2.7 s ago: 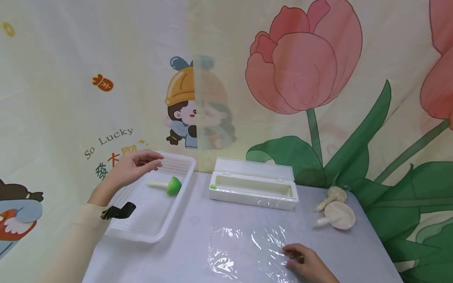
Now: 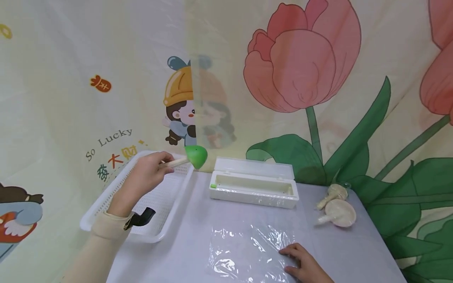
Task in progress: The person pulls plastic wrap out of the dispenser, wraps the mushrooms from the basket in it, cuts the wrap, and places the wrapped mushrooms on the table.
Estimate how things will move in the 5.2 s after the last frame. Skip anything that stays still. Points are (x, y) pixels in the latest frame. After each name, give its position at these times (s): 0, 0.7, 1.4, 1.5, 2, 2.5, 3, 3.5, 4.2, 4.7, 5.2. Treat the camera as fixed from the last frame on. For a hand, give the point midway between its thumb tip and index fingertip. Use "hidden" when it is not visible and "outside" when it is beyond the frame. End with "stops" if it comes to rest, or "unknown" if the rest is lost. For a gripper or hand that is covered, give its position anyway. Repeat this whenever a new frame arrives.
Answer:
green-capped toy mushroom: (190, 158) (239, 184) (262, 239) (263, 243) (267, 253) (267, 256) (266, 256) (265, 248) (263, 248) (260, 245) (256, 244)
clear plastic wrap sheet: (251, 250) (251, 250) (251, 250) (251, 250) (251, 250) (251, 250) (251, 250) (254, 247) (253, 240) (252, 239) (249, 239)
left hand: (171, 167) (218, 191) (242, 243) (243, 247) (248, 257) (246, 260) (247, 259) (247, 254) (245, 253) (239, 248) (212, 272)
right hand: (279, 264) (280, 264) (280, 263) (280, 263) (282, 264) (293, 274) outside (293, 265) (278, 241) (269, 243) (263, 242)

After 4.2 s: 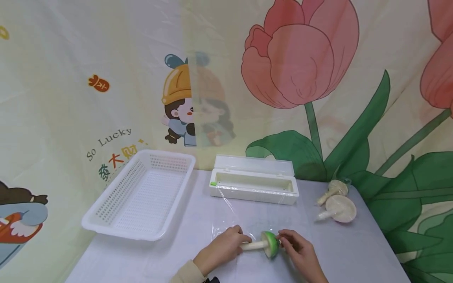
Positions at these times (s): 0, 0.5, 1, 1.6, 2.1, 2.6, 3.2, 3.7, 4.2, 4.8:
green-capped toy mushroom: (263, 244) (260, 242) (256, 240) (257, 240) (257, 239) (257, 238) (257, 238) (257, 237) (258, 235) (259, 231)
clear plastic wrap sheet: (253, 237) (252, 236) (249, 236) (250, 234) (252, 231) (253, 230) (254, 230) (253, 231) (253, 229) (253, 227)
left hand: (245, 250) (239, 245) (212, 269) (211, 246) (218, 221) (223, 220) (227, 226) (237, 244) (238, 240) (236, 239)
right hand: (278, 238) (269, 240) (263, 239) (264, 239) (262, 240) (262, 239) (261, 239) (261, 234) (261, 228) (272, 219)

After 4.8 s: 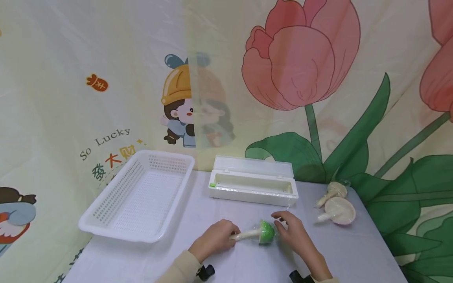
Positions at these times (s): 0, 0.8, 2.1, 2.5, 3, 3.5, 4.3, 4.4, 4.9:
green-capped toy mushroom: (258, 233) (263, 225) (264, 213) (264, 213) (261, 221) (249, 221) stops
clear plastic wrap sheet: (253, 229) (258, 222) (261, 212) (260, 212) (254, 220) (230, 223) stops
left hand: (235, 241) (236, 238) (233, 225) (233, 223) (226, 212) (213, 186) stops
right hand: (272, 221) (261, 225) (257, 209) (256, 208) (256, 199) (245, 188) (220, 183) (218, 183) (211, 186)

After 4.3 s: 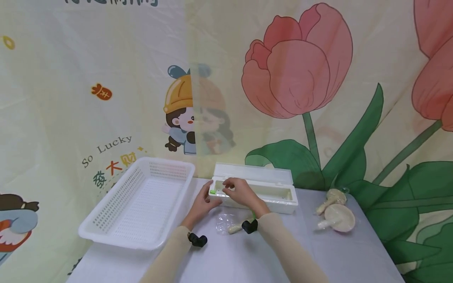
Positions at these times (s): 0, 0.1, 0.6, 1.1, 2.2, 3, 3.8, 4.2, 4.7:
green slide cutter of the wrap dispenser: (213, 193) (213, 193) (212, 192) (213, 192) (238, 194) (259, 196) (288, 199) (293, 201) (293, 201)
left hand: (215, 190) (215, 190) (215, 191) (216, 193) (216, 192) (215, 192) (215, 192) (215, 192) (205, 196)
right hand: (221, 189) (218, 190) (212, 192) (213, 193) (237, 196) (259, 198) (289, 201) (295, 203) (278, 200)

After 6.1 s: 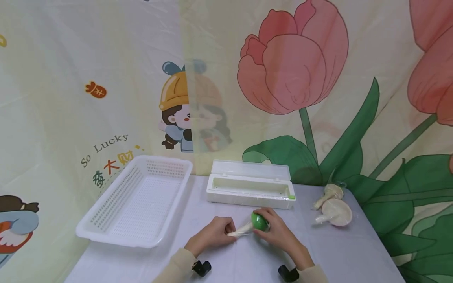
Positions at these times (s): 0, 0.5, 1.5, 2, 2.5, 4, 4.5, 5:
green-capped toy mushroom: (252, 225) (254, 226) (253, 235) (254, 228) (250, 228) (250, 226) (250, 226) (248, 222)
left hand: (234, 238) (235, 241) (231, 242) (233, 232) (228, 231) (227, 230) (227, 229) (222, 228)
right hand: (252, 222) (254, 224) (265, 233) (265, 221) (263, 228) (261, 225) (262, 223) (259, 221)

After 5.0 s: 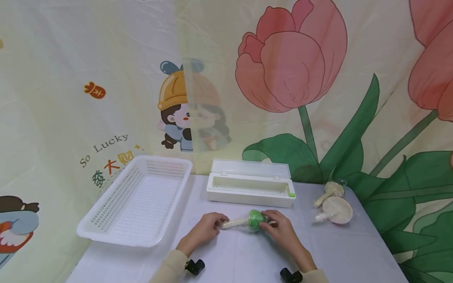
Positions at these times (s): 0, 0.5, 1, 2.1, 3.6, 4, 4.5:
green-capped toy mushroom: (248, 221) (250, 219) (250, 219) (257, 222) (287, 217) (293, 216) (298, 209)
clear plastic wrap sheet: (245, 222) (246, 220) (246, 220) (253, 223) (285, 219) (290, 218) (296, 211)
left hand: (222, 227) (226, 226) (226, 223) (233, 229) (267, 233) (272, 236) (281, 232)
right hand: (259, 219) (262, 217) (262, 217) (271, 221) (300, 210) (305, 208) (309, 200)

